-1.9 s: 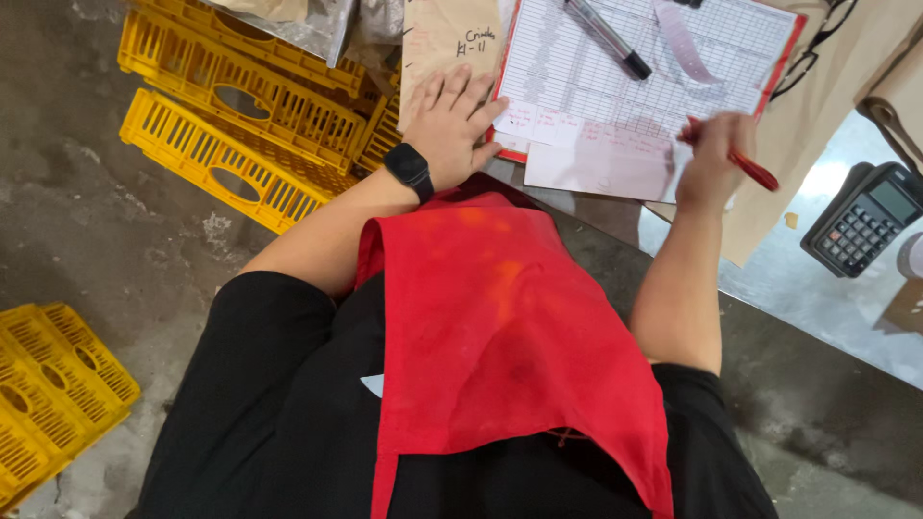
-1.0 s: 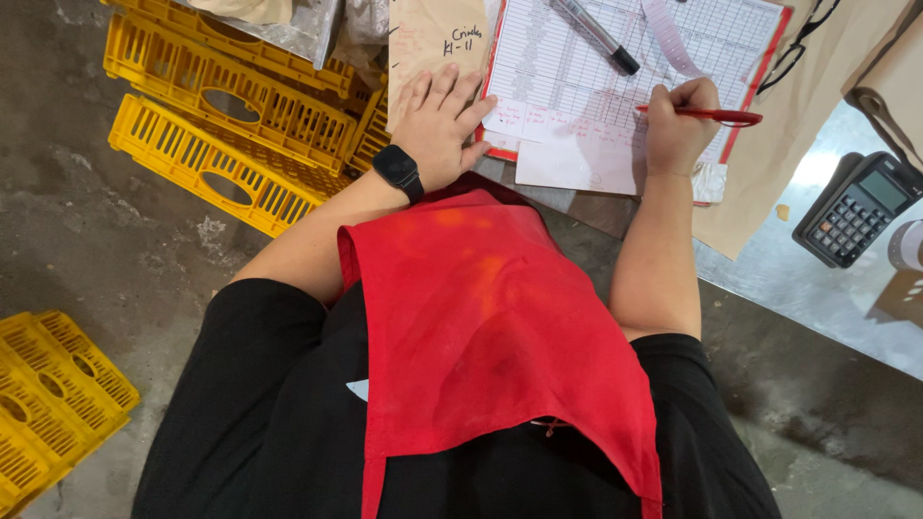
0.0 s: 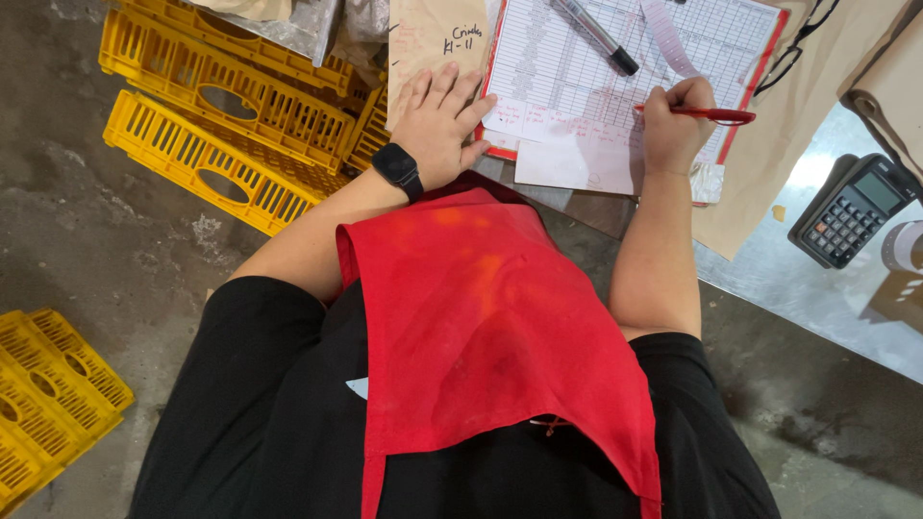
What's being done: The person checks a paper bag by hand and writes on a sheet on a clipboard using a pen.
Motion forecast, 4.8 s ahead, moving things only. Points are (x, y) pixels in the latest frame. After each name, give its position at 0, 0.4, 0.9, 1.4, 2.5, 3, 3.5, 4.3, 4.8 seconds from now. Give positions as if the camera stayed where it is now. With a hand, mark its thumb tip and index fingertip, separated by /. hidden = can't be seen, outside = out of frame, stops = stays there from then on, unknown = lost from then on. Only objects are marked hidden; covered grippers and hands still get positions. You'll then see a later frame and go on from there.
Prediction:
red pen: (697, 112) (697, 113) (696, 113) (702, 111) (714, 107) stops
brown paper bag with handwriting: (438, 42) (438, 42) (438, 42) (438, 42) (438, 42) (438, 59) stops
left hand: (486, 145)/(492, 97) (485, 145)/(491, 97) (484, 145)/(491, 96) (483, 145)/(490, 96) (477, 152)/(481, 105) (442, 117)/(441, 97) (436, 154)/(432, 90) (435, 142)/(421, 127) (435, 142)/(426, 123)
right hand: (658, 89)/(670, 105) (662, 90)/(672, 105) (661, 90)/(671, 103) (665, 92)/(675, 104) (672, 82)/(692, 100) (680, 75)/(698, 97) (676, 77)/(694, 97) (678, 74)/(697, 94) (669, 78)/(696, 81)

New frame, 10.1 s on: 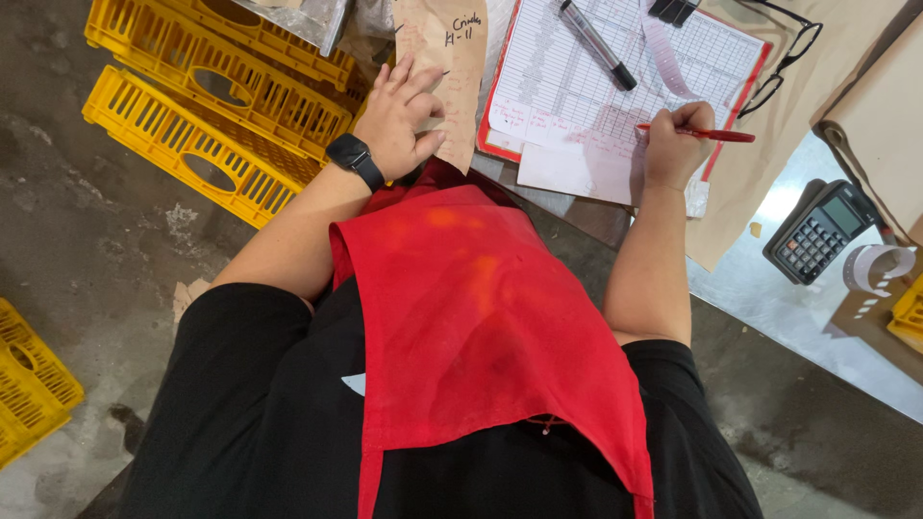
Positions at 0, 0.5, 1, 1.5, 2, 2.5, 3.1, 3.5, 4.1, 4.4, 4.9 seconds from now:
red pen: (697, 133) (747, 157) (667, 224) (655, 227) (653, 225) (649, 222) (650, 219) (651, 218) (651, 220) (652, 223) (659, 223)
right hand: (665, 113)/(676, 123) (734, 116)/(737, 126) (654, 194)/(663, 192) (642, 202)/(655, 196) (644, 194)/(659, 185) (626, 197)/(653, 187) (626, 195)/(654, 186) (629, 194)/(658, 185) (630, 194)/(656, 186) (634, 196)/(654, 187) (644, 205)/(660, 194)

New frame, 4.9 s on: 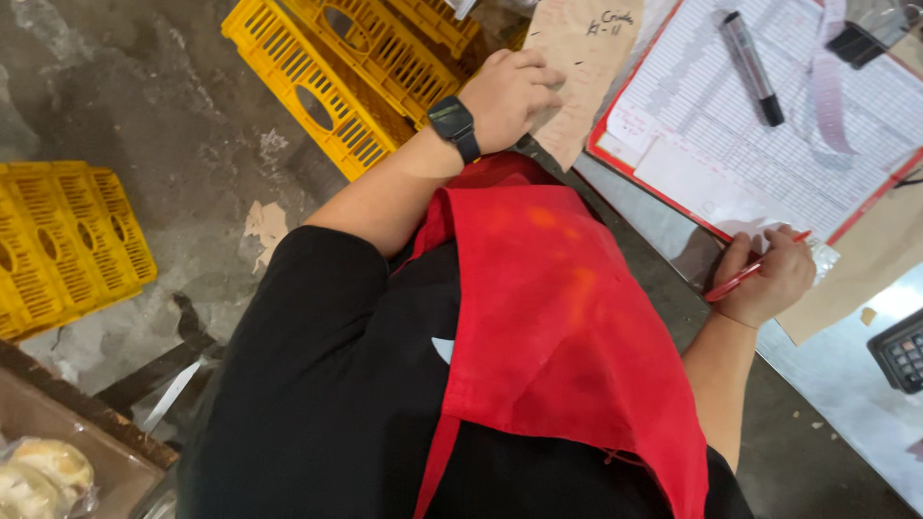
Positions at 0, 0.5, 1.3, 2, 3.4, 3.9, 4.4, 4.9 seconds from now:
brown paper bag with handwriting: (577, 58) (577, 60) (585, 46) (589, 43) (592, 30) (583, 30) (597, 38) (594, 34)
left hand: (540, 112)/(556, 105) (535, 114)/(547, 107) (543, 112)/(547, 108) (539, 117)/(551, 107) (554, 127)/(556, 105) (553, 143)/(560, 108) (557, 122)/(568, 102) (570, 107)/(583, 72)

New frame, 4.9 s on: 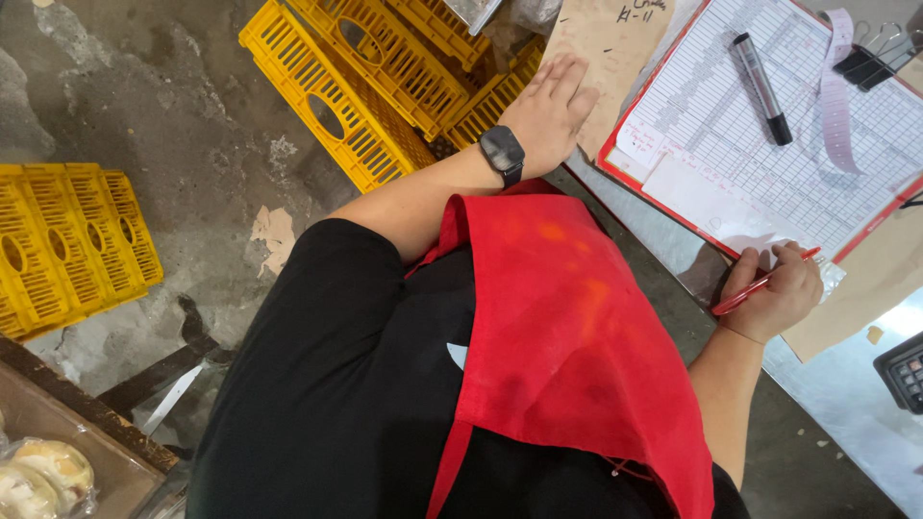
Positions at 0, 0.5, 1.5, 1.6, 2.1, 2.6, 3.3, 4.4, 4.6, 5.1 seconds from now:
red pen: (764, 281) (812, 304) (861, 229) (850, 224) (849, 227) (838, 230) (851, 222) stops
right hand: (752, 265)/(774, 257) (821, 259)/(836, 247) (839, 194)/(847, 213) (827, 190)/(834, 210) (828, 195)/(836, 210) (816, 198)/(822, 214) (818, 186)/(841, 202) (816, 188)/(828, 205) stops

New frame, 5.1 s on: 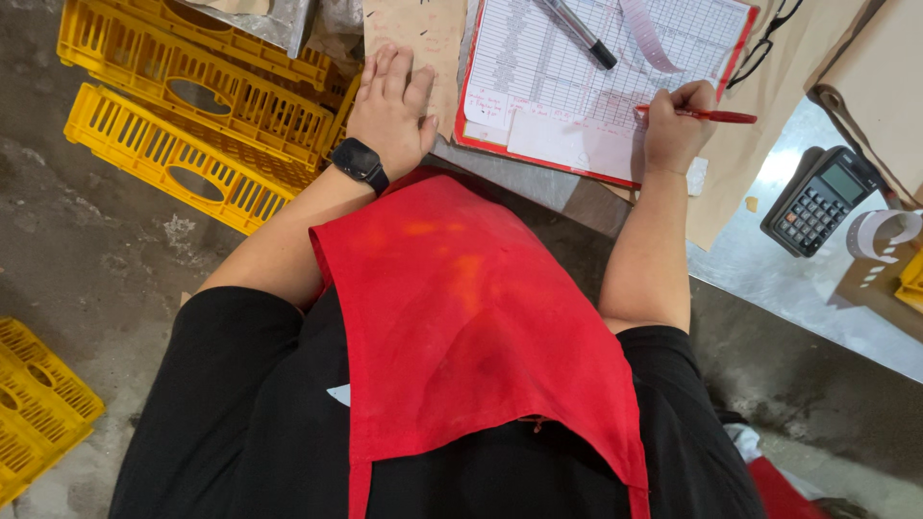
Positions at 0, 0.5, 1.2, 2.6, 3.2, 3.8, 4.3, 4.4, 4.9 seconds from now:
red pen: (697, 114) (696, 108) (701, 110) (705, 113) (703, 109) (698, 111) (698, 110) (707, 110) (718, 181)
left hand: (433, 120)/(428, 69) (430, 118)/(425, 67) (430, 126)/(420, 79) (439, 131)/(415, 97) (435, 125)/(419, 91) stops
right hand: (665, 95)/(675, 106) (667, 88)/(677, 99) (665, 96)/(675, 102) (668, 97)/(680, 106) (668, 90)/(680, 102) (664, 89)/(676, 101) (667, 84)/(678, 96) (667, 84)/(680, 97) (713, 144)/(723, 151)

